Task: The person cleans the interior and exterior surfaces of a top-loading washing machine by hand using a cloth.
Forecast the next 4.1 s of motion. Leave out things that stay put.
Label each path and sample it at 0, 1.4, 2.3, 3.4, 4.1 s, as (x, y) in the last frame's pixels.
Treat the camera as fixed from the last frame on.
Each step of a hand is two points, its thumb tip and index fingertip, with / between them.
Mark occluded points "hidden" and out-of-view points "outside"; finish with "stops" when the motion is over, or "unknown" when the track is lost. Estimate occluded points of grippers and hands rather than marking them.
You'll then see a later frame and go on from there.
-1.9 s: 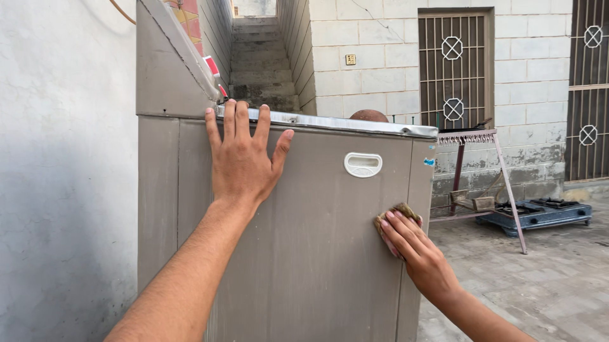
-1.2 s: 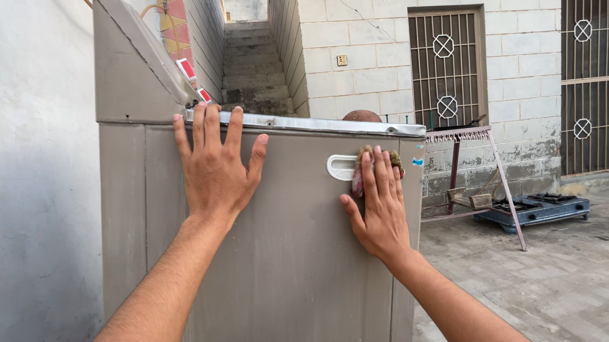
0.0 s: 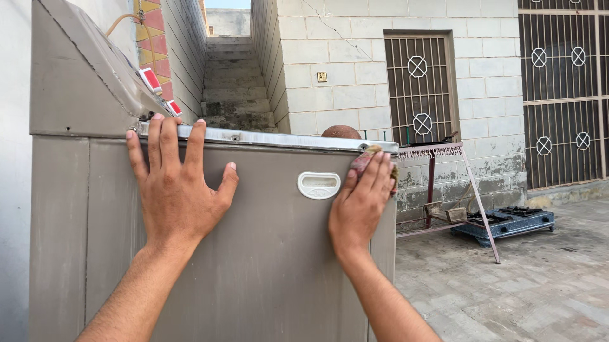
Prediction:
olive and pink cleaning cloth: (374, 167) (376, 191) (252, 216) (21, 219) (2, 228)
left hand: (226, 165)/(198, 124) (225, 174)/(207, 137) (194, 276)/(180, 231) outside/(28, 315) outside/(18, 320)
right hand: (355, 168)/(384, 153) (376, 208)/(369, 185) (259, 239)/(244, 208) (55, 244)/outside (13, 259)/outside

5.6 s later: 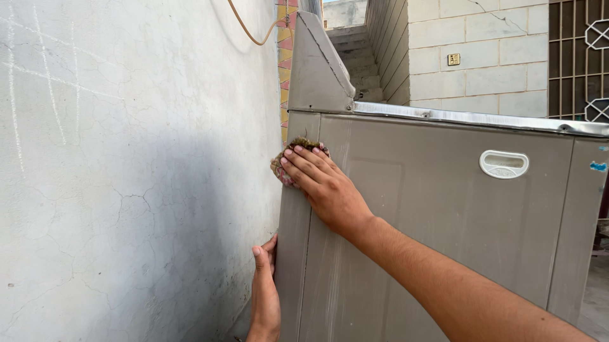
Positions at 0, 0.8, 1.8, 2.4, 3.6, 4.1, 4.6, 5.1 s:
olive and pink cleaning cloth: (298, 161) (305, 148) (314, 134) (296, 197) (307, 208) (299, 217) (308, 247) (304, 197)
left hand: (254, 246)/(276, 239) (256, 246)/(276, 234) (259, 247)/(279, 229) (252, 252)/(272, 232) (220, 258)/(276, 255) (212, 259)/(269, 253) (231, 258)/(255, 252) (227, 258)/(269, 260)
right hand: (300, 184)/(281, 162) (316, 166)/(288, 148) (315, 157)/(299, 130) (308, 220)/(280, 203) (321, 225)/(295, 219) (309, 236)/(283, 223) (324, 265)/(295, 258) (306, 219)/(285, 199)

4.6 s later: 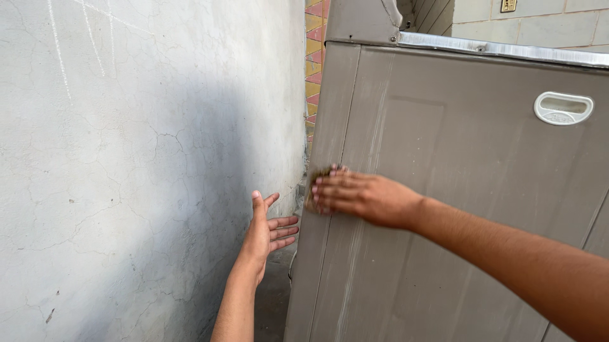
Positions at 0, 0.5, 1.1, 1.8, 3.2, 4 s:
olive and pink cleaning cloth: (328, 188) (328, 136) (328, 208) (315, 210) (324, 245) (306, 284)
left hand: (254, 194)/(275, 193) (249, 195)/(288, 202) (265, 205)/(278, 213) (254, 208)/(283, 219) (229, 230)/(264, 239) (236, 246)/(270, 254)
right hand: (343, 206)/(315, 198) (329, 159)/(309, 138) (344, 227)/(314, 218) (325, 235)/(299, 215) (330, 272)/(306, 250) (318, 313)/(291, 290)

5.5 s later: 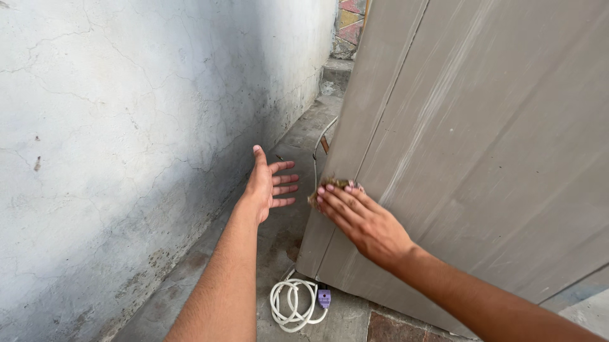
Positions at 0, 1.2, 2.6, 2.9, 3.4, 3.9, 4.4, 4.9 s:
olive and pink cleaning cloth: (334, 194) (321, 269) (313, 244) (311, 253) (312, 250) (323, 199) (319, 202) (308, 232)
left hand: (256, 148)/(291, 164) (273, 188)/(297, 204) (291, 188)/(316, 209) (296, 193)/(315, 212) (288, 174)/(309, 191) (284, 161)/(312, 186) (278, 161)/(310, 186) (274, 156)/(313, 183)
right hand: (353, 227)/(319, 204) (337, 300)/(314, 279) (327, 277)/(299, 255) (328, 287)/(301, 265) (333, 283)/(301, 263) (341, 237)/(308, 214) (331, 237)/(302, 215) (325, 266)/(297, 244)

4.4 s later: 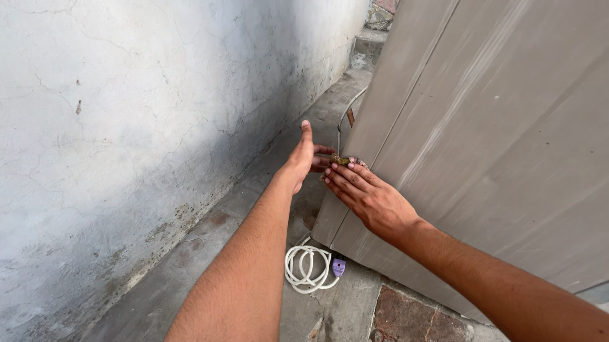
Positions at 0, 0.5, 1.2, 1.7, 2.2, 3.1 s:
olive and pink cleaning cloth: (344, 167) (328, 198) (357, 113) (385, 38) (368, 81) outside
left hand: (305, 125)/(333, 154) (301, 119)/(336, 152) (320, 47)/(352, 78) outside/(363, 26) outside/(358, 11) outside
right hand: (352, 203)/(325, 179) (341, 232)/(316, 208) (370, 149)/(335, 125) (385, 91)/(359, 47) (382, 123)/(347, 99) (417, 16)/outside

